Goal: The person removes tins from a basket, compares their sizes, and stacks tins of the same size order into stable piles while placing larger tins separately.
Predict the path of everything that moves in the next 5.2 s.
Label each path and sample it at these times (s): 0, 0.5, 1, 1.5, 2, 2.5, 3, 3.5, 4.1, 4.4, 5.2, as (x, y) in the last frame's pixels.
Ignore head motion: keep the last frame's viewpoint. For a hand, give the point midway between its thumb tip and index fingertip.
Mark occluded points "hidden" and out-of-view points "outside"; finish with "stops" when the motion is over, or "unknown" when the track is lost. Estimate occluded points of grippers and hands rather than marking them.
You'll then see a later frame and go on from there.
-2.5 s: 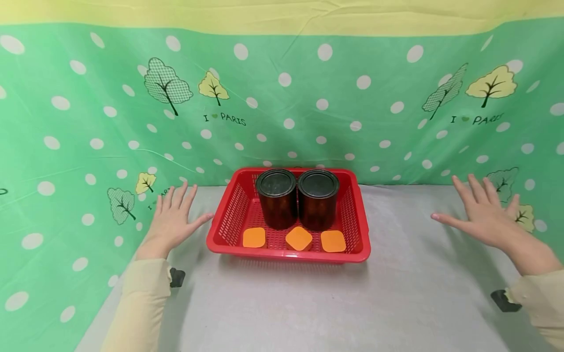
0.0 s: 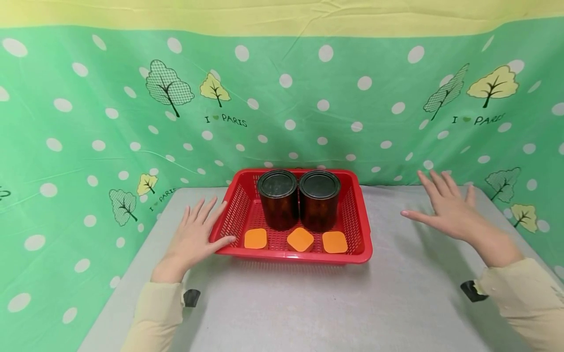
large black cylindrical tin: (319, 200) (319, 200) (319, 200) (319, 200) (319, 200) (319, 200) (319, 200) (319, 200) (319, 200) (319, 200) (330, 188)
right hand: (411, 191) (404, 189) (393, 187) (381, 185) (361, 178) (345, 167) (337, 160) (327, 170) (323, 183) (323, 185) (339, 170)

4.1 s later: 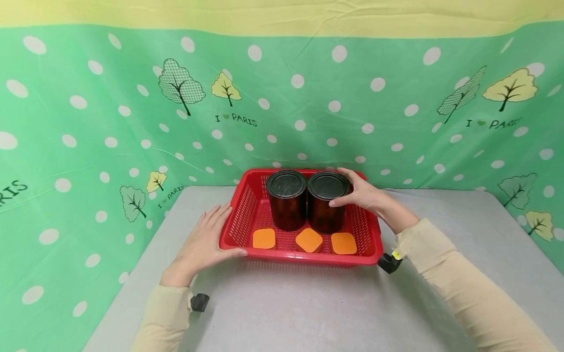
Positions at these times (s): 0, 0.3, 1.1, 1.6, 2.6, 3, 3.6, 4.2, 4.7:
large black cylindrical tin: (328, 201) (328, 201) (340, 189) (364, 173) (432, 181) (446, 185) (455, 192) (455, 196) (450, 200)
right hand: (333, 185) (332, 186) (349, 172) (382, 155) (456, 167) (471, 173) (480, 180) (482, 183) (478, 189)

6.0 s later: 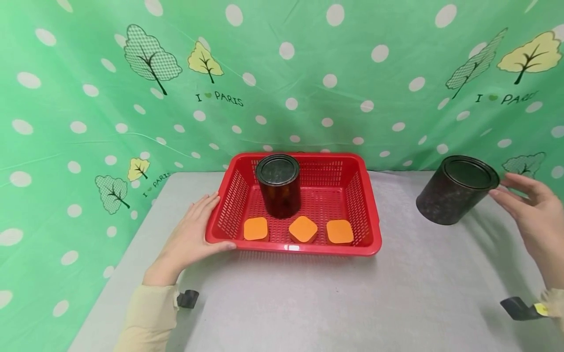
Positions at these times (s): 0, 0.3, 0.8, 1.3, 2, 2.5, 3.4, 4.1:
right hand: (498, 184) (496, 185) (464, 176) (437, 168) (403, 156) (378, 152) (322, 154) (291, 157)

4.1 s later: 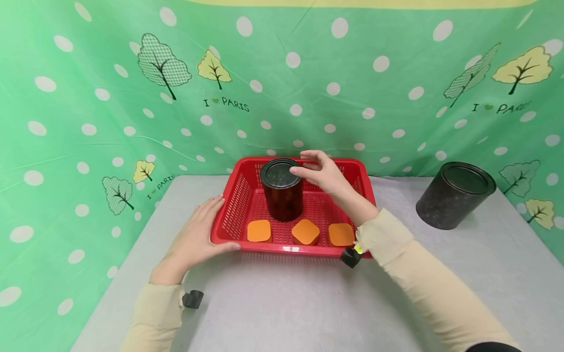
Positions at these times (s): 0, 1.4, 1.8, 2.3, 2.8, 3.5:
large black cylindrical tin: (283, 190) (282, 190) (281, 191) (287, 187) (296, 179) (327, 178)
right hand: (295, 161) (284, 174) (284, 174) (290, 166) (304, 158) (344, 158)

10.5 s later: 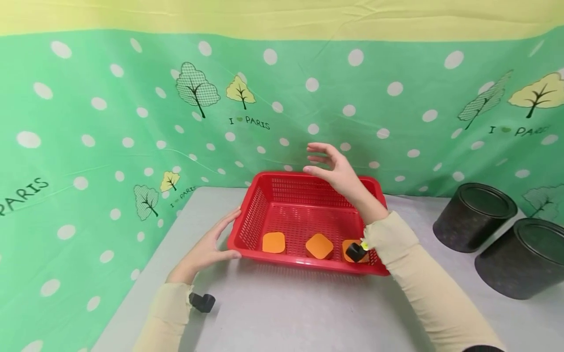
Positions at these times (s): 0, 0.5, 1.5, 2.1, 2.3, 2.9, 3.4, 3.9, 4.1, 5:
small orange square tin: (273, 242) (273, 242) (273, 242) (280, 245) (279, 244) (274, 228) (272, 210) (289, 199) (300, 198) (364, 199)
right hand: (304, 157) (272, 189) (274, 242) (280, 246) (279, 244) (274, 226) (274, 208) (292, 196) (302, 196) (368, 199)

